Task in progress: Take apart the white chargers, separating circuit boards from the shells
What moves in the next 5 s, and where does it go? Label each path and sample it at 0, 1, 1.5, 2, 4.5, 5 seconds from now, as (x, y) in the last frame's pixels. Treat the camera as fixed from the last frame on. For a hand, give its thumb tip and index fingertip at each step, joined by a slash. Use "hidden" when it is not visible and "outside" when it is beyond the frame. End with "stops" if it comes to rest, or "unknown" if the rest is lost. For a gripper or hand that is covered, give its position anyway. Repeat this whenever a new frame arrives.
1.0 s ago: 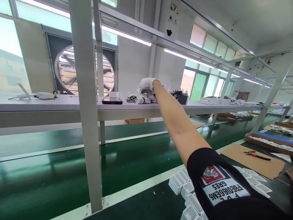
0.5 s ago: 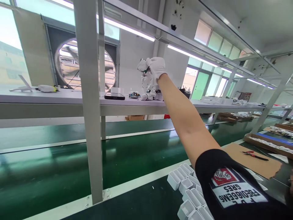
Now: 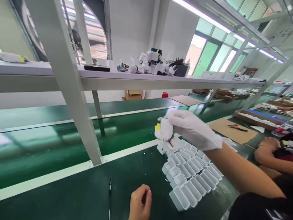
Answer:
circuit board with white plug: (164, 130) (195, 178) (200, 205) (198, 198) hidden hidden
white charger shell: (176, 200) (176, 200) (176, 200) hidden (188, 219) (189, 219)
right hand: (164, 114)/(168, 126) (202, 183)/(200, 185) (202, 213)/(198, 195) (217, 210)/(199, 193) unknown

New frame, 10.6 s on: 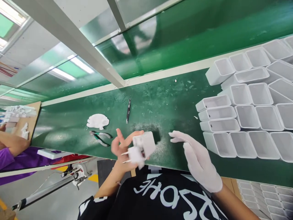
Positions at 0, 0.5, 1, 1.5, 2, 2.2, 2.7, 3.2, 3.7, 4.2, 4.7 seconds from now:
circuit board with white plug: (139, 149) (119, 131) (125, 120) (127, 122) (129, 120) (127, 122) (150, 137) (160, 149) (162, 147) (162, 147) (165, 151)
white charger shell: (145, 144) (131, 133) (135, 127) (141, 128) (140, 129) (142, 130) (150, 135) (158, 143) (161, 144) (157, 142) (160, 147)
left hand: (149, 150)/(134, 126) (124, 141)/(119, 121) (120, 125)/(137, 120) (126, 123)/(140, 121) (125, 124)/(138, 121) (129, 130)/(135, 119) (151, 144)/(122, 120) (159, 151)/(137, 115) (160, 153)/(139, 125) (152, 145)/(126, 118) (160, 150)/(144, 149)
right hand: (183, 147)/(173, 135) (183, 148)/(172, 136) (180, 148)/(173, 134) (147, 162)/(142, 145) (156, 157)/(145, 151) (169, 148)/(160, 136) (174, 130)/(162, 121) (157, 139)/(148, 126) (171, 137)/(156, 125) (169, 146)/(165, 153) (178, 144)/(179, 152)

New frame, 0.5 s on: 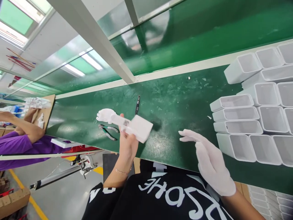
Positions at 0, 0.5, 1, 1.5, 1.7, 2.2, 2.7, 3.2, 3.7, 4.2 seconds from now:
circuit board with white plug: (128, 125) (135, 115) (137, 117) (139, 115) (137, 116) (160, 133) (170, 145) (173, 143) (173, 144) (177, 147)
white charger shell: (141, 128) (144, 122) (150, 124) (150, 124) (152, 125) (160, 131) (168, 139) (171, 140) (167, 138) (172, 143)
left hand: (134, 134)/(128, 115) (129, 120)/(147, 115) (136, 118)/(150, 116) (135, 118)/(148, 116) (140, 124)/(145, 114) (161, 140)/(134, 114) (168, 148)/(148, 110) (170, 150)/(151, 119) (162, 141)/(137, 112) (170, 146)/(159, 142)
right hand: (194, 146)/(183, 133) (191, 146)/(184, 131) (157, 157)/(153, 140) (168, 153)/(157, 145) (181, 145)/(173, 132) (187, 127)/(174, 117) (168, 135)/(158, 122) (184, 134)/(167, 121) (181, 144)/(176, 150) (191, 141)/(192, 149)

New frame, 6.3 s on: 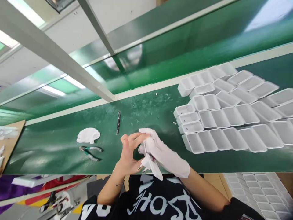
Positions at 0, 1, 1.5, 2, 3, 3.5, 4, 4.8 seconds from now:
circuit board with white plug: (146, 151) (120, 81) (78, 93) stops
white charger shell: (145, 147) (122, 82) (81, 94) stops
circuit board with white plug: hidden hidden hidden hidden hidden hidden (90, 123) (99, 121)
circuit board with white plug: hidden hidden hidden hidden hidden outside (107, 99) (100, 112)
left hand: (150, 156)/(127, 140) (123, 83)/(114, 72) unknown

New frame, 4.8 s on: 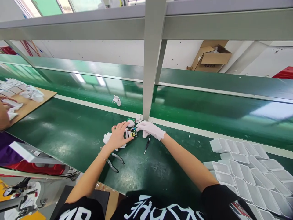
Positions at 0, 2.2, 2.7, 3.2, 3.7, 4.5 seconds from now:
circuit board with white plug: hidden hidden (169, 177) (169, 164) (167, 166) (173, 167)
left hand: (130, 137)/(130, 125) (169, 155)/(171, 158) (164, 149)/(165, 151) (162, 150)/(163, 149) (158, 172)/(157, 169) (173, 162)/(165, 156)

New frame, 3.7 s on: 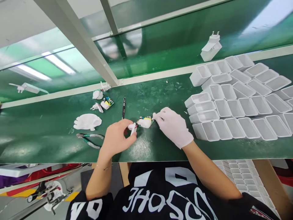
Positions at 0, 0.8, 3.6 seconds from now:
circuit board with white plug: (145, 122) (136, 121) (183, 148)
white charger shell: (198, 99) (198, 99) (167, 139)
left hand: (135, 132)/(135, 130) (134, 115)/(124, 113) (177, 134)/(174, 134)
right hand: (154, 116)/(156, 122) (145, 127)/(144, 101) (185, 146)/(170, 130)

